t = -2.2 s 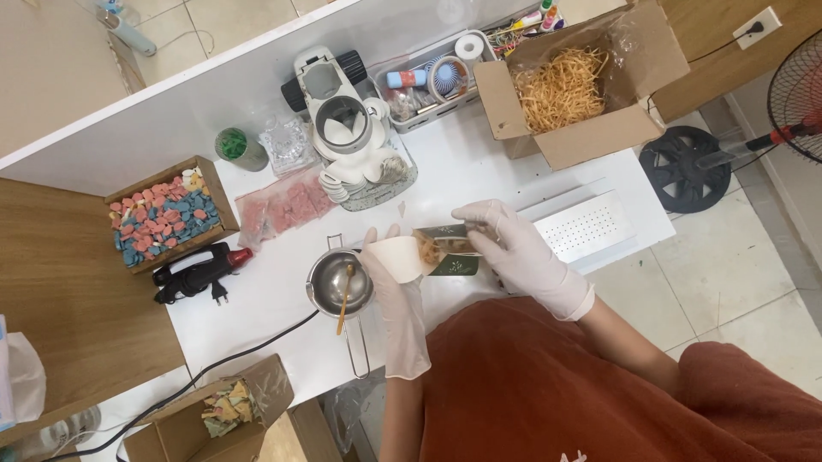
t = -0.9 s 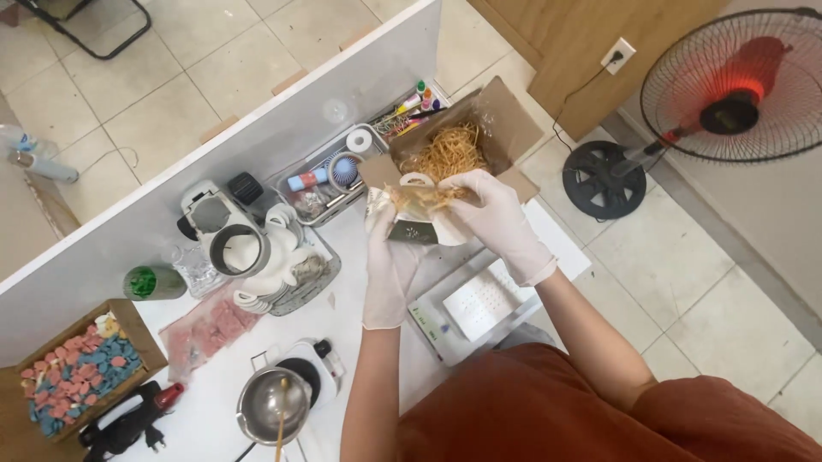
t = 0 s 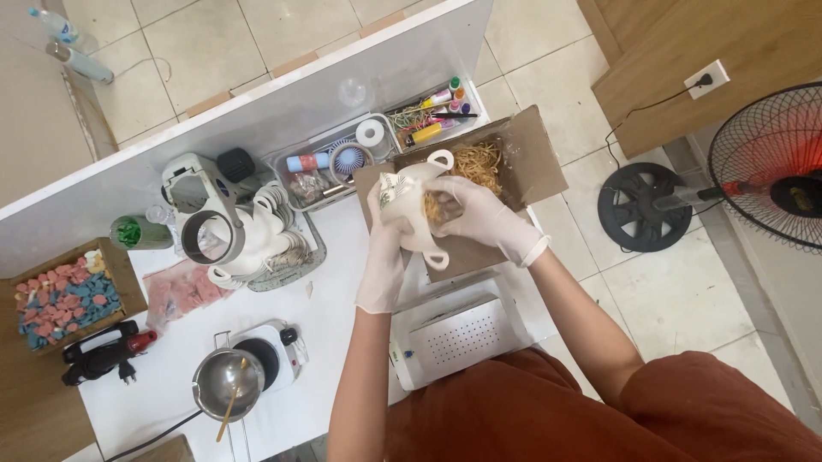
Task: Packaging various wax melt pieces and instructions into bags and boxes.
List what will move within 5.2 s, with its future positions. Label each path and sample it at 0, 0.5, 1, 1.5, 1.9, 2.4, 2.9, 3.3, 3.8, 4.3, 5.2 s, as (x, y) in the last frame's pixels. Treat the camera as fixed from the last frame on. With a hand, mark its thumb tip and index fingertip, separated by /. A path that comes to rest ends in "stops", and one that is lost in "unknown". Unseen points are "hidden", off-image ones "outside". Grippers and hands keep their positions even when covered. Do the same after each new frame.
green and white folding paper gift box: (414, 208) (417, 190) (421, 195) (327, 269) (318, 335) (260, 352) (258, 274) (224, 252) (219, 260) stops
small clump of shredded paper filler: (438, 208) (454, 172) hidden hidden hidden hidden hidden hidden hidden hidden hidden
printed instruction card in clear bag: hidden hidden (501, 172) (468, 223) (435, 363) hidden hidden hidden hidden (372, 377) (386, 364)
left hand: (407, 231)/(384, 180) (412, 200)/(395, 161) (411, 206)/(398, 164) (298, 290)/(303, 253) (265, 342)/(281, 317) (210, 352)/(237, 326) (222, 281)/(255, 275) (205, 260)/(231, 254) (201, 277)/(180, 265) (249, 342)/(243, 316) (393, 359)/(386, 336)
right hand: (435, 231)/(421, 189) (468, 189)/(451, 158) (510, 176)/(505, 145) (492, 209)/(492, 181) (444, 348)/(432, 335) (294, 378)/(288, 334) (288, 295)/(296, 291) (242, 289)/(245, 275) (239, 265)/(243, 253) (342, 315)/(347, 297) (398, 366)/(398, 345)

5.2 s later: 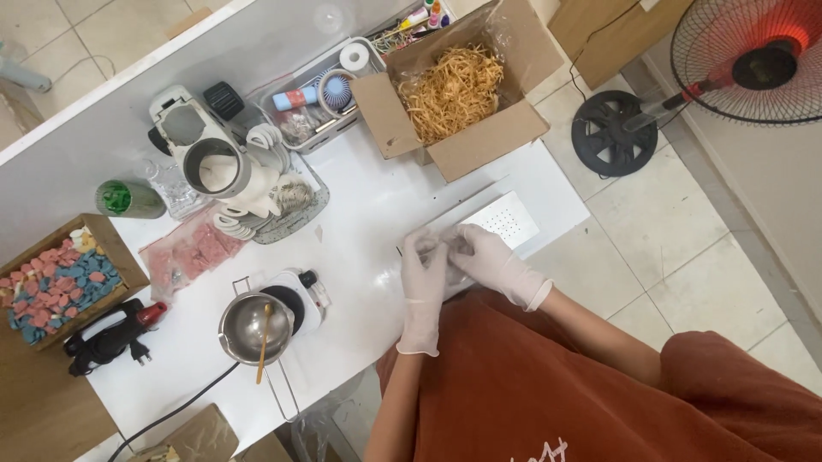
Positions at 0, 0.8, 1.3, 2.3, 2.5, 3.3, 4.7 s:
printed instruction card in clear bag: (443, 250) (381, 275) (374, 279) (372, 282) (374, 280) (423, 236) outside
left hand: (446, 250)/(435, 232) (377, 266)/(374, 251) (368, 268)/(360, 253) (370, 274)/(365, 259) (365, 276)/(361, 263) (374, 233)/(387, 226) outside
right hand: (451, 257)/(447, 240) (401, 263)/(392, 239) (407, 267)/(380, 248) (387, 274)/(382, 251) (400, 260)/(394, 248) (454, 222)/(464, 219) (248, 459)/(234, 448)

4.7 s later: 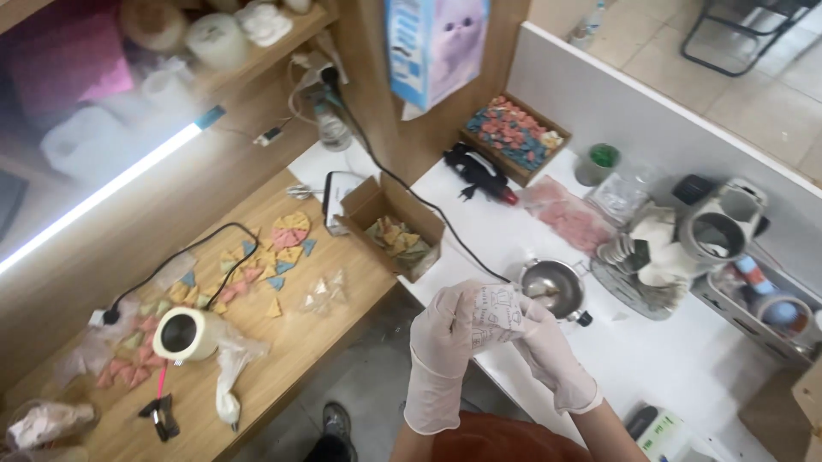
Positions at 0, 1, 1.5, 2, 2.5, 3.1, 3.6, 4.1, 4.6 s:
printed instruction card in clear bag: (495, 316) (387, 357) (361, 360) (340, 346) (400, 316) (588, 381) outside (616, 360) (591, 226)
pale green wax melt piece: hidden hidden (428, 328) (398, 269) hidden hidden hidden hidden hidden
left hand: (471, 296)/(476, 288) (334, 355)/(335, 347) (326, 354)/(328, 350) (309, 349)/(313, 343) (359, 322)/(366, 312) (556, 345)/(557, 348) (694, 461)/(679, 458) (633, 350)/(626, 361) (562, 226)/(574, 241)
right hand: (505, 315)/(495, 297) (428, 338)/(422, 334) (433, 324)/(427, 320) (403, 259)/(402, 256) (422, 311)/(422, 311) (626, 395)/(632, 372) outside (665, 375)/(656, 347) (618, 233)/(618, 228)

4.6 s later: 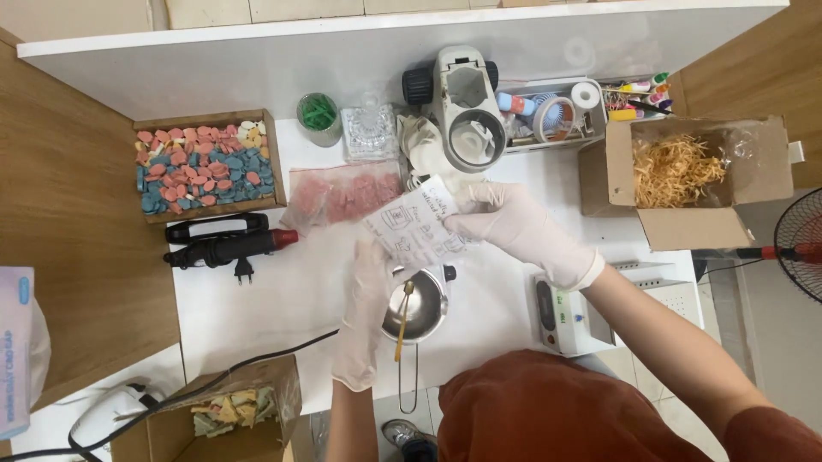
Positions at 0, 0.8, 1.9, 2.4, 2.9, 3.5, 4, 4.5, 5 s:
printed instruction card in clear bag: (417, 226) (326, 198) (366, 143) (373, 140) (366, 141) (361, 140) stops
clear ribbed glass bottle: (369, 124) (369, 124) (382, 70) (378, 90) (367, 122) (365, 125) (365, 125) (363, 121) (363, 132)
left hand: (391, 246)/(414, 240) (315, 222)/(315, 219) (348, 164)/(340, 161) (356, 152)/(346, 151) (349, 153)/(340, 153) (366, 167)/(342, 153) (378, 166)/(340, 145) (381, 166)/(346, 149) (385, 161)/(344, 145)
right hand: (452, 227)/(445, 215) (363, 161)/(368, 133) (388, 37)/(382, 23) (381, 70)/(379, 45) (366, 95)/(361, 87) (364, 106)/(362, 92) (360, 98)/(360, 88) (359, 93)/(355, 83) (358, 104)/(357, 93)

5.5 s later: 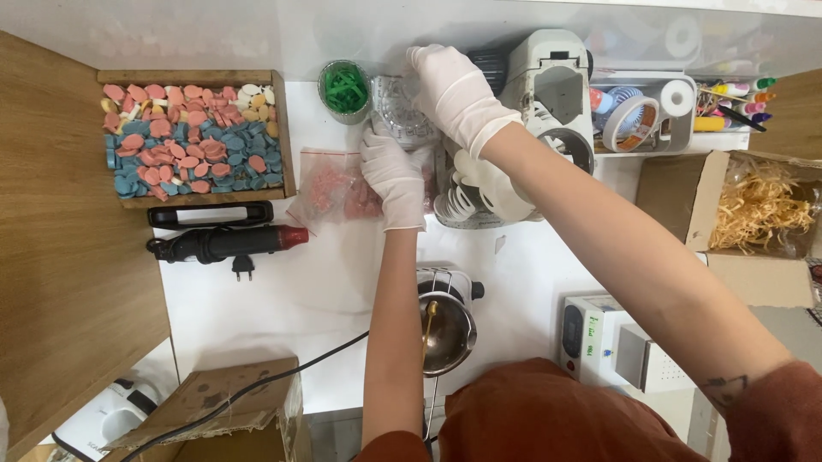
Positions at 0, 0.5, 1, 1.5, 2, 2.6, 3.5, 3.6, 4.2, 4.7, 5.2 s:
zip bag of pink wax melts: (321, 187) (321, 187) (321, 187) (321, 187) (333, 186) (340, 191) (286, 320) (280, 310) (321, 184) (364, 208) (419, 378)
zip bag of white wax melts: hidden hidden hidden hidden hidden hidden (324, 199) (324, 199) (316, 177) (358, 200) (389, 277)
zip bag of pink wax melts: (422, 203) (422, 203) (422, 203) (422, 203) (422, 203) (422, 203) (380, 199) (376, 195) (403, 203) (422, 227) (416, 289)
left hand: (434, 146)/(370, 115) (427, 147)/(371, 112) (335, 135)/(304, 94) (341, 199)/(305, 166) (345, 171)/(292, 163) (358, 187)/(300, 184) (265, 277)/(281, 251) (276, 268)/(284, 244) (349, 175)/(316, 166) (382, 194)/(339, 170) (365, 263)/(377, 228)
right hand: (419, 90)/(415, 67) (420, 96)/(417, 69) (484, 180)/(473, 138) (612, 302)/(604, 275) (607, 341)/(600, 310) (563, 345)/(550, 323) (359, 204)/(372, 175) (368, 197)/(379, 168) (404, 209)/(410, 184) (426, 214)/(418, 195) (433, 292)/(457, 210)

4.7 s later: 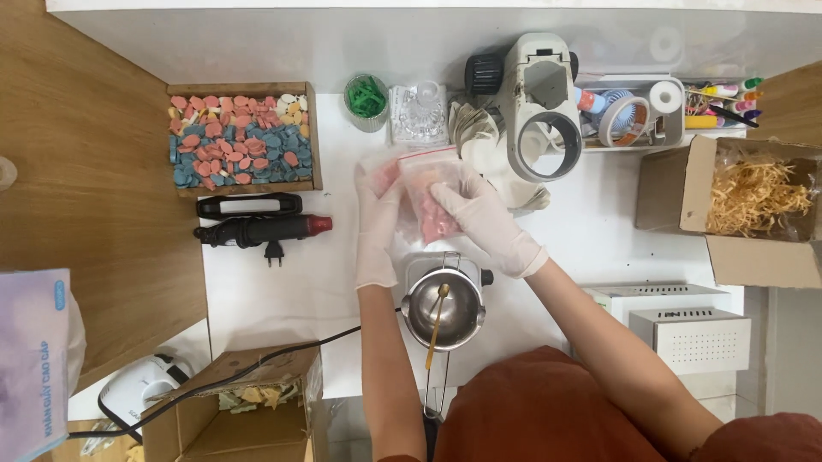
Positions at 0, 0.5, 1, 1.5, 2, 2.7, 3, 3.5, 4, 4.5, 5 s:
zip bag of pink wax melts: (384, 180) (418, 256) (486, 342) (348, 309) (347, 272) (370, 243) (357, 259) (329, 260) (374, 247) (405, 256) (336, 147)
zip bag of white wax melts: (380, 190) (406, 243) (445, 281) (345, 282) (358, 266) hidden hidden hidden hidden hidden hidden
zip bag of pink wax melts: (433, 195) (421, 226) (455, 244) (356, 263) (370, 252) (385, 227) (372, 246) (351, 253) (386, 237) (409, 228) (339, 139)
zip bag of pink wax melts: (421, 167) (421, 167) (421, 167) (417, 180) (425, 173) (386, 217) (374, 238) (355, 250) (387, 231) (407, 219) (338, 134)
zip bag of pink wax melts: hidden hidden hidden hidden hidden (422, 189) (422, 189) (404, 199) (405, 226) (406, 236) (335, 138)
left hand: (401, 183)/(364, 164) (385, 225)/(396, 201) (408, 277)/(415, 218) (294, 270)/(305, 230) (325, 246)/(342, 239) (344, 226)/(377, 206) (337, 236)/(350, 218) (309, 249)/(324, 232) (352, 222)/(363, 213) (395, 229)/(415, 200) (356, 139)/(308, 129)
right hand: (438, 190)/(431, 176) (443, 249)/(463, 181) (480, 341)/(555, 227) (408, 212)/(415, 187) (417, 189)/(439, 166) (388, 254)/(382, 203) (414, 197)/(412, 181) (406, 204)/(418, 175) (404, 206)/(399, 150) (416, 233)/(409, 204) (492, 251)/(485, 227)

